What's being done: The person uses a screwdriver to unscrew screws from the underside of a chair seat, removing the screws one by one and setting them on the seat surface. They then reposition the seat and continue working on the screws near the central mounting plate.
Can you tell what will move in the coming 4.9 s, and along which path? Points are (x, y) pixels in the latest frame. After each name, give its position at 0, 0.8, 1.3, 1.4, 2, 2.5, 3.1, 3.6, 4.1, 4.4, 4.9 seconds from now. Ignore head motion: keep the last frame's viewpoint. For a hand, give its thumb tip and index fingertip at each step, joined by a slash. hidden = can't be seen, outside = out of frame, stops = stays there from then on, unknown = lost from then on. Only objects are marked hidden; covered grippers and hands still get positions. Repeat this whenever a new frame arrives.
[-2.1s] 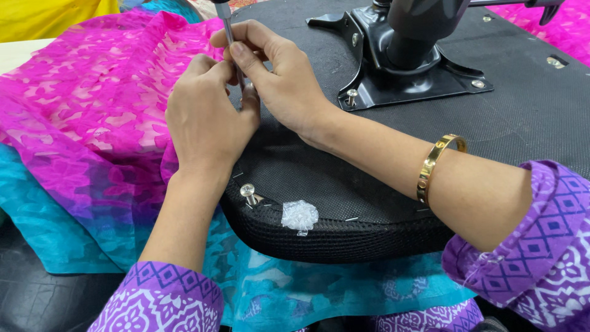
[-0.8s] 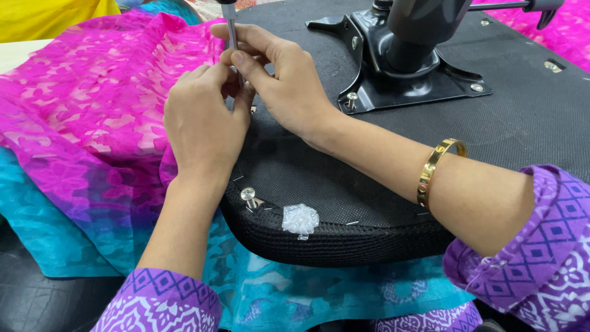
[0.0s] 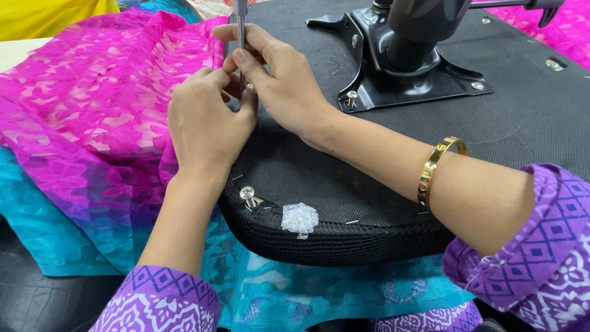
black-handled screwdriver: (241, 15) (249, 14) (241, 13) (246, 13) (234, 14) (254, 8) (273, 7) (303, 9) (302, 14) (301, 16) (281, 21)
left hand: (251, 88)/(238, 91) (257, 87)/(241, 90) (252, 87)/(244, 83) (254, 88)/(244, 88) (254, 93)/(243, 91) (258, 99)/(246, 93) (249, 102)/(249, 89) (253, 88)/(247, 87) (248, 90)/(257, 80) (259, 97)/(250, 78) (253, 92)/(256, 80)
right hand: (236, 54)/(217, 36) (236, 55)/(230, 6) (231, 52)/(224, 8) (230, 54)/(226, 9) (229, 55)/outside (243, 34)/outside (260, 34)/(252, 8) (287, 36)/(283, 22) (283, 41)/(280, 27) (284, 43)/(280, 31) (284, 49)/(275, 35)

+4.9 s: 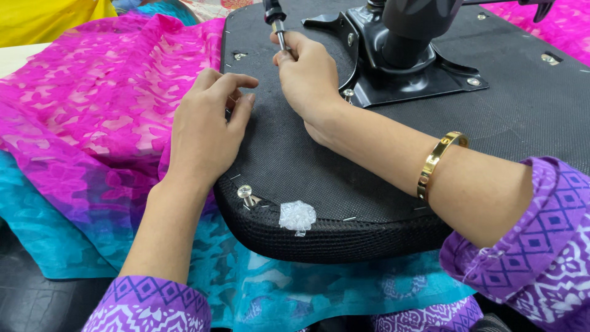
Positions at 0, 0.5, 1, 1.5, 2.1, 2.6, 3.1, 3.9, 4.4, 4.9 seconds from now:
black-handled screwdriver: (277, 24) (266, 40) (266, 40) (265, 41) (265, 44) (265, 45) (264, 44) (264, 45) (263, 48) (262, 52)
left hand: (252, 95)/(254, 83) (252, 98)/(259, 86) (249, 96)/(258, 91) (247, 101)/(258, 85) (246, 106)/(265, 94) (244, 102)/(260, 91) (253, 100)/(253, 92) (256, 85)/(230, 98) (256, 97)/(239, 100) (258, 94)/(233, 105)
right hand: (281, 51)/(272, 38) (286, 64)/(268, 64) (284, 62)/(267, 65) (284, 63)/(267, 65) (283, 61)/(267, 64) (285, 60)/(268, 66) (283, 61)/(268, 64) stops

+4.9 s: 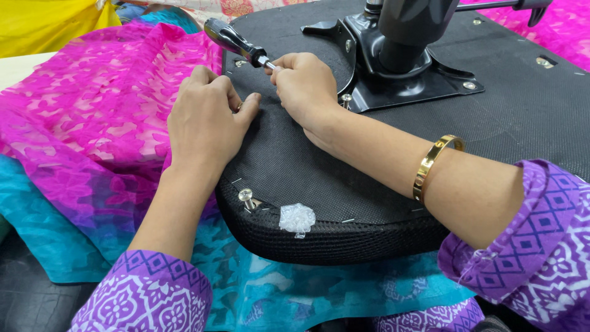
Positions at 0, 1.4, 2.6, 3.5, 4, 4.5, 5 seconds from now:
black-handled screwdriver: (259, 58) (251, 69) (287, 55) (282, 5) (268, 14) (252, 18) (233, 19)
black chair seat with metal mounting plate: (390, 125) (391, 124) (396, 123) (373, 110) stops
left hand: (256, 99)/(231, 111) (224, 112)/(252, 127) (268, 157)/(269, 187) (242, 103)/(225, 64) (256, 93)/(254, 75) (260, 88)/(257, 84) (228, 96)/(222, 80)
right hand: (276, 69)/(266, 74) (273, 73)/(265, 71) (312, 64)/(296, 75) (268, 39)/(266, 37) (260, 46)/(257, 48) (250, 48)/(244, 50) (240, 52)/(232, 57)

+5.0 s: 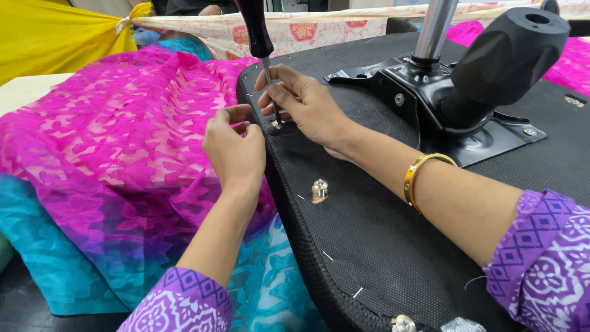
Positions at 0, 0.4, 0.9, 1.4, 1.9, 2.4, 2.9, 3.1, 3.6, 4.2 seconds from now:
black-handled screwdriver: (264, 55) (265, 51) (259, 45) (246, 64) (266, 49) (262, 46) (265, 45) (263, 45) (259, 45) (266, 47)
left hand: (249, 126)/(242, 110) (263, 53)/(262, 26) (262, 28)/(266, 13) (278, 48)/(256, 54) (271, 70)/(278, 62) (272, 66)/(261, 63) (269, 69)/(269, 59) (270, 67)/(265, 62) (268, 70)/(268, 58) (278, 74)/(268, 64)
right hand: (269, 87)/(259, 91) (269, 84)/(256, 81) (266, 84)/(257, 86) (265, 91)/(253, 72) (275, 84)/(258, 78) (265, 98)/(258, 92) (267, 95)/(256, 96) (263, 97)/(257, 96) (268, 97)/(255, 93) (267, 101)/(263, 98)

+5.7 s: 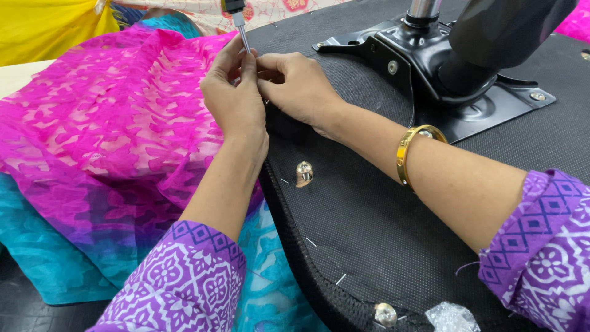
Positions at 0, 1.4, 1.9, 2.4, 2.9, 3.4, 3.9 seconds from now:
black-handled screwdriver: (237, 16) (252, 16) (238, 17) (256, 18) (238, 17) (258, 20) (232, 21)
left hand: (253, 54)/(244, 35) (265, 42)/(256, 47) (248, 42)/(251, 37) (266, 42)/(251, 45) (246, 41)/(247, 33) (268, 39)/(254, 44) (245, 45)/(244, 36)
right hand: (250, 80)/(246, 73) (259, 74)/(248, 77) (254, 73)/(241, 73) (256, 78)/(251, 67) (251, 76)/(240, 56) (253, 76)/(250, 64) (253, 69)/(244, 58)

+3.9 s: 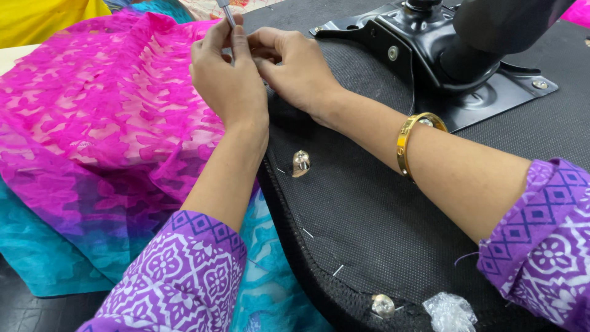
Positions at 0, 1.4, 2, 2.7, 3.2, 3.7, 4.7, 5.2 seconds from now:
black-handled screwdriver: (224, 5) outside (265, 1) (252, 2) (241, 3) (230, 2) outside (240, 6)
left hand: (239, 31)/(238, 21) (254, 24)/(243, 32) (261, 30)/(260, 25) (260, 26)/(246, 32) (252, 23)/(244, 20) (256, 24)/(240, 37) (255, 16)/(247, 24) (260, 23)/(242, 37)
right hand: (247, 56)/(237, 45) (240, 66)/(238, 37) (251, 75)/(252, 50) (248, 68)/(248, 61) (243, 69)/(237, 38) (246, 65)/(238, 52) (248, 76)/(240, 53) (243, 59)/(235, 48)

